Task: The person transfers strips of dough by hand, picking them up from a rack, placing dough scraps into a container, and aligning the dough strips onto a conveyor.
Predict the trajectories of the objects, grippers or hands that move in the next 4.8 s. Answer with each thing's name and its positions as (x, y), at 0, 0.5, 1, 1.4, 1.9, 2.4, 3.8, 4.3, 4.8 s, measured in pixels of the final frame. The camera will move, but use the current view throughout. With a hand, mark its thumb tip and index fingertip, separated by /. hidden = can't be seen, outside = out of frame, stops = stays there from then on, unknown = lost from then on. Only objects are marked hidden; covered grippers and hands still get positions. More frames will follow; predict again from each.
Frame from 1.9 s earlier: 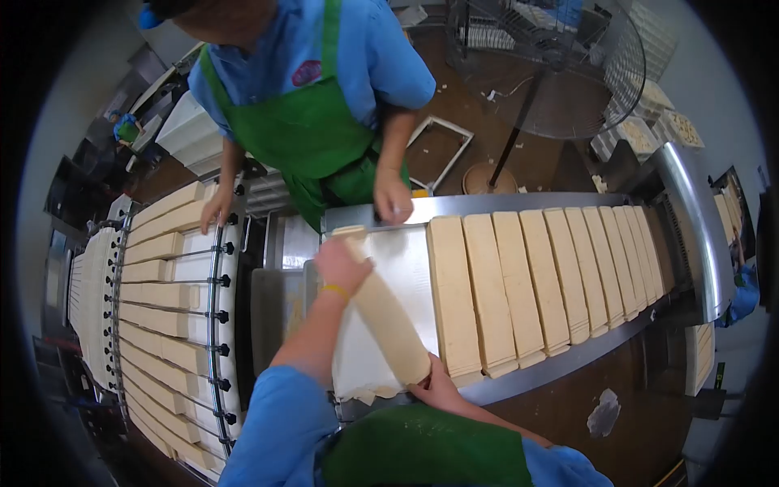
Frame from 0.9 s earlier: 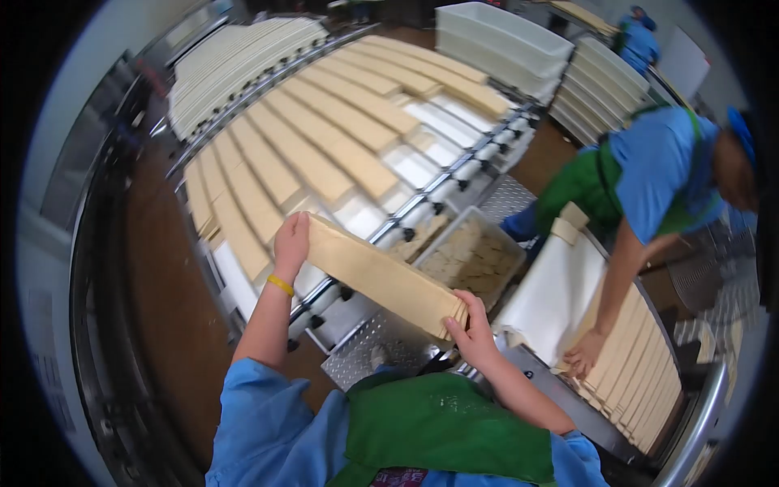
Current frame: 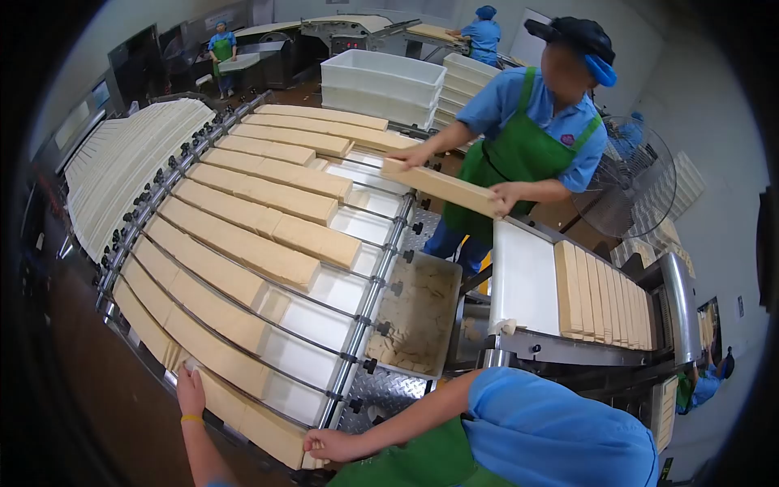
long folded dough strip: (250, 418) (241, 409) (223, 385) stops
long folded dough strip: (567, 287) (567, 287) (567, 287) (554, 290) (553, 291) (531, 284) (335, 324) (312, 315) (308, 300)
small dough scrap: (314, 460) (320, 434) hidden hidden hidden hidden hidden hidden hidden
short folded dough piece: hidden hidden hidden hidden hidden hidden hidden (374, 335) (336, 277)
left hand: (195, 372)/(186, 364) (218, 361)/(218, 357) (406, 318)/(406, 317) (541, 278)/(539, 277) (572, 254)/(569, 239) (524, 249)/(504, 235) (295, 306)/(284, 298) (385, 347)/(365, 335) (349, 287)/(330, 273)
right hand: (308, 454)/(305, 449) (316, 428)/(312, 429) (517, 349)/(512, 344) (569, 329)/(573, 326) (561, 332)/(563, 325) (559, 322)/(564, 303) (406, 357)/(403, 348) (416, 347)/(408, 333) (478, 336)/(475, 330)

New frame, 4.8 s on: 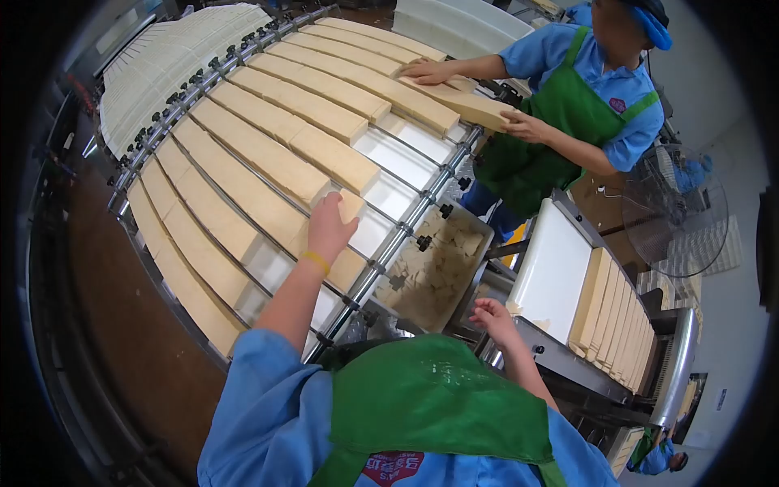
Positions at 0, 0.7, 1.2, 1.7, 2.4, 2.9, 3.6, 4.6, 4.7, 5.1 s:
long folded dough strip: (589, 300) (589, 300) (589, 300) (572, 295) (532, 284) (480, 277) (329, 314) (289, 278) (260, 159) (260, 159)
short folded dough piece: (346, 205) (363, 165) hidden hidden hidden hidden hidden hidden hidden hidden
small dough scrap: hidden hidden hidden hidden hidden hidden (401, 367) (460, 292) (449, 291) hidden
short folded dough piece: hidden hidden hidden hidden hidden hidden hidden (331, 321) (341, 309) (341, 207)
left hand: (357, 218)/(341, 199) (359, 273)/(356, 253) (569, 176)/(568, 158) (603, 273)/(604, 263) (565, 251)/(549, 226) (481, 228)/(464, 211) (266, 251)/(263, 249) (347, 342)/(331, 314) (352, 323)/(336, 294) (348, 220)/(338, 201)
right hand: (476, 309)/(476, 302) (505, 330)/(502, 325) (568, 354)/(574, 350) (569, 342)/(573, 337) (569, 335)/(579, 321) (552, 329)/(568, 301) (397, 377)/(392, 344) (475, 307)/(485, 292) (477, 317)/(482, 304) (468, 354)/(467, 345)

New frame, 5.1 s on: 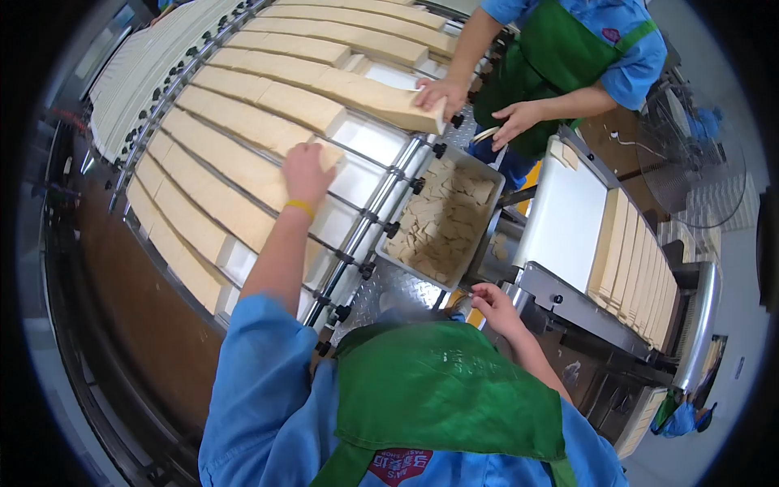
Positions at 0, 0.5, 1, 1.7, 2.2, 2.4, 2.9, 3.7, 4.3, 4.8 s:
long folded dough strip: (605, 243) (605, 243) (587, 239) (571, 234) (538, 225) (501, 197) (392, 150) (360, 83) stops
half-length dough strip: hidden hidden hidden hidden hidden hidden hidden (386, 151) (329, 154) (322, 153)
small dough scrap: hidden hidden hidden hidden hidden hidden hidden hidden (363, 189) (388, 202)
left hand: (331, 167)/(319, 148) (409, 133)/(403, 121) (598, 217)/(598, 211) (600, 188)/(594, 167) (536, 181)/(511, 161) (472, 129)/(451, 123) (353, 128)/(346, 129) (347, 137)/(346, 133) (312, 153)/(307, 148) (347, 183)/(330, 160)
right hand: (473, 299)/(472, 289) (566, 307)/(568, 300) (596, 293)/(599, 289) (594, 289)/(598, 275) (573, 272)/(590, 244) (558, 246)/(570, 219) (479, 165)/(483, 140) (416, 192)/(424, 166) (364, 190)/(366, 174) (397, 195)/(391, 185)

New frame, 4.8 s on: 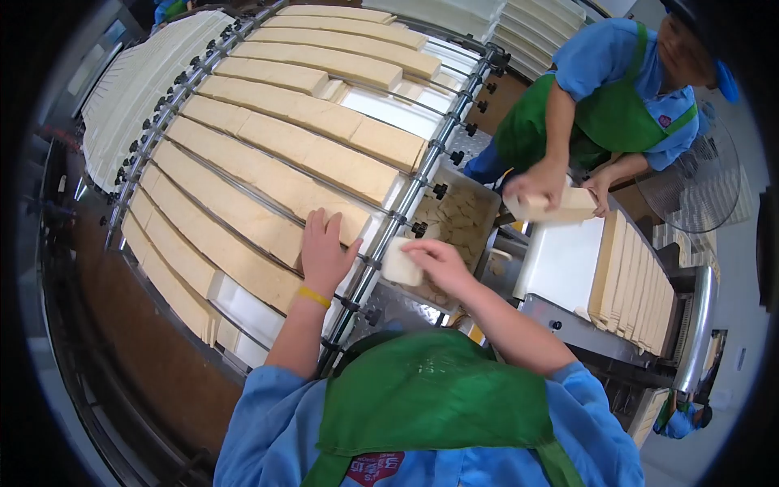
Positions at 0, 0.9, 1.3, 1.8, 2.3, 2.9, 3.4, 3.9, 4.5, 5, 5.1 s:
long folded dough strip: (605, 265) (605, 265) (574, 254) (572, 261) (541, 259) (426, 306) (309, 353) (250, 334) (257, 323) stops
half-length dough strip: (335, 219) (371, 212) hidden hidden hidden hidden hidden hidden hidden hidden hidden
small dough scrap: hidden hidden hidden hidden hidden hidden (382, 390) (319, 357) (433, 279) hidden hidden
short folded dough piece: hidden hidden hidden hidden hidden hidden hidden (289, 362) (202, 293) (198, 278) (198, 279)
left hand: (359, 240)/(340, 217) (548, 248)/(548, 245) (580, 242)/(580, 238) (607, 225)/(608, 205) (550, 225)/(524, 208) (335, 263)/(318, 263) (240, 308)/(233, 301) (302, 372)/(286, 355) (209, 286)/(193, 286) (202, 270)/(194, 274) (206, 272)/(192, 276)
right hand: (412, 256)/(404, 243) (586, 322)/(588, 319) (583, 309)/(590, 304) (582, 308)/(588, 297) (574, 301)/(585, 276) (514, 328)/(513, 298) (383, 403)/(369, 374) (317, 371)/(304, 340) (458, 322)/(456, 310) (463, 339)/(459, 333) (461, 336)/(458, 330)

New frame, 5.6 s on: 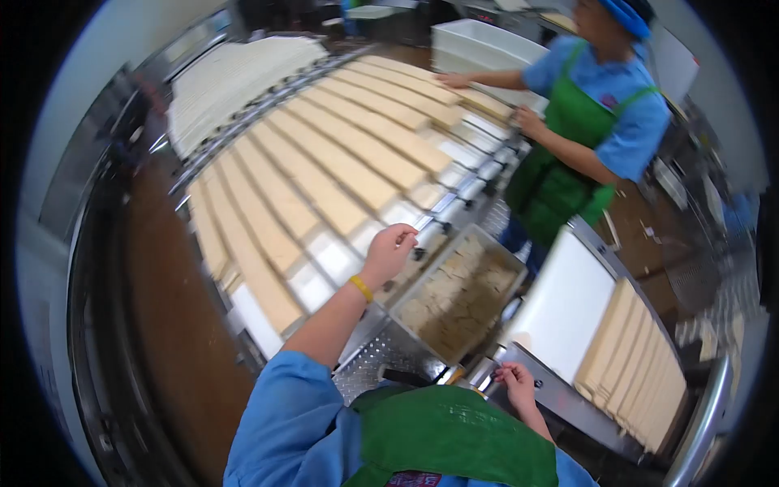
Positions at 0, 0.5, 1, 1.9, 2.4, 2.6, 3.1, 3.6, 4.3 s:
long folded dough strip: (604, 337) (590, 329) (584, 332) (527, 304) (375, 303) (360, 285) (336, 258) (323, 246) (323, 246)
half-length dough strip: hidden hidden hidden hidden hidden hidden (363, 286) (301, 278) (301, 270)
left hand: (412, 235)/(413, 232) (582, 278)/(582, 275) (624, 301)/(628, 282) (517, 256)/(495, 240) (317, 234)/(317, 241) (320, 231)/(316, 235) (350, 281)/(342, 261) (289, 257)/(291, 252) (290, 259)/(275, 251)
right hand: (504, 369)/(501, 364) (578, 385)/(587, 382) (571, 382)/(581, 376) (556, 355)/(578, 323) (432, 350)/(439, 322) (406, 332)/(414, 306) (390, 319)/(400, 292) (323, 310)/(326, 300) (318, 306)/(322, 293)

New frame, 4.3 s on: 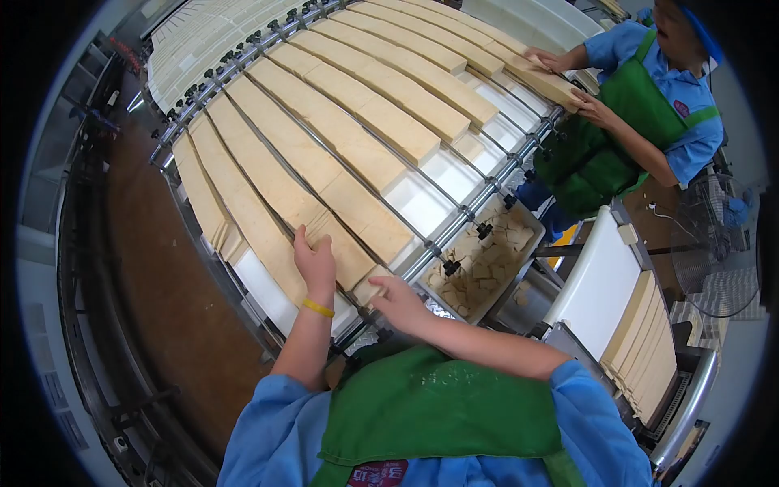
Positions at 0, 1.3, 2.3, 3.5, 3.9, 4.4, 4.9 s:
long folded dough strip: (627, 320) (627, 320) (597, 302) (322, 361) (271, 326) (261, 305) (265, 314)
half-length dough strip: (342, 253) (320, 247) stops
small dough scrap: hidden hidden hidden (399, 404) (326, 383) (315, 364) (394, 378)
left hand: (325, 237)/(301, 226) (616, 293)/(615, 290) (619, 260)/(615, 236) (242, 292)/(248, 296) (234, 248)/(230, 254) (214, 238)/(212, 240) (251, 275)/(252, 276)
right hand: (372, 300)/(371, 280) (599, 368)/(605, 365) (607, 355)/(615, 339) (394, 410)/(386, 379) (329, 389)/(321, 359) (317, 366)/(315, 349) (399, 364)/(398, 369)

